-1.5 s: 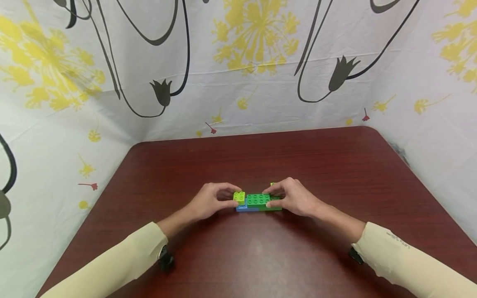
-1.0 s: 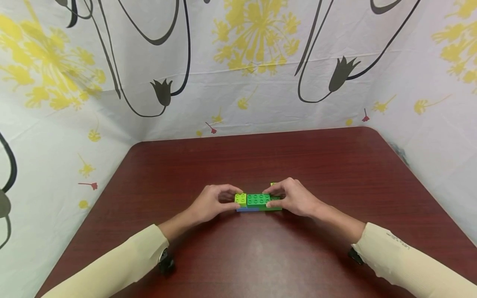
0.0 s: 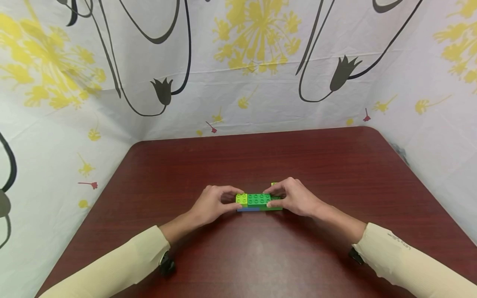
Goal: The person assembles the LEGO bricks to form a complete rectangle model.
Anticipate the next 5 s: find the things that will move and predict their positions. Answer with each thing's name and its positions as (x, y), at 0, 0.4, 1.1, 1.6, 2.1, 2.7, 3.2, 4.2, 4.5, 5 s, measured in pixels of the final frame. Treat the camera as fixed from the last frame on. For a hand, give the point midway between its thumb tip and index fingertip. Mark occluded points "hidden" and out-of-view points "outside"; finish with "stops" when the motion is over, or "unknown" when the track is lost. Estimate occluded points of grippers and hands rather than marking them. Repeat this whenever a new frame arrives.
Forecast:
right hand: (270, 201) (270, 201) (270, 200) (270, 201) (269, 200) (271, 199) (277, 190) (282, 183) stops

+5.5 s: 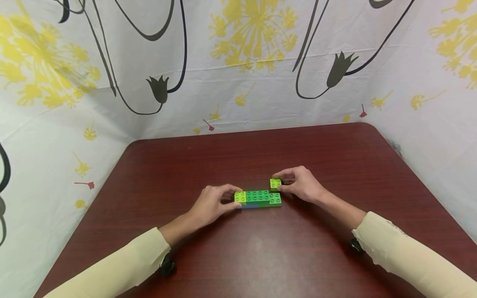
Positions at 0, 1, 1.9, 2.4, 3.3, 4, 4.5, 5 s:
lime square LEGO brick: (276, 184) (277, 186) (276, 195) stops
right hand: (280, 184) (282, 186) (280, 195) (278, 196) stops

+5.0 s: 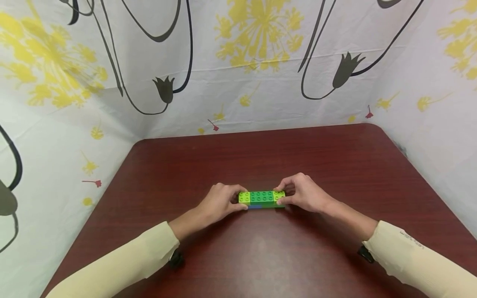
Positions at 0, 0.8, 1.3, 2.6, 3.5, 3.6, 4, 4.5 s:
lime square LEGO brick: (244, 198) (244, 199) (243, 198) (244, 198) (243, 192) (243, 190) (243, 184) (242, 181)
lime square LEGO brick: (279, 196) (279, 196) (278, 196) (278, 197) (277, 190) (277, 188) (275, 183) (274, 180)
green and blue LEGO assembly: (262, 199) (261, 200) (261, 200) (261, 200) (260, 194) (260, 193) (259, 187) (259, 184)
left hand: (252, 200) (252, 202) (248, 198) (246, 198) (244, 192) (244, 190) (244, 183) (243, 181)
right hand: (281, 199) (279, 199) (282, 196) (286, 198) (285, 189) (285, 188) (284, 183) (283, 179)

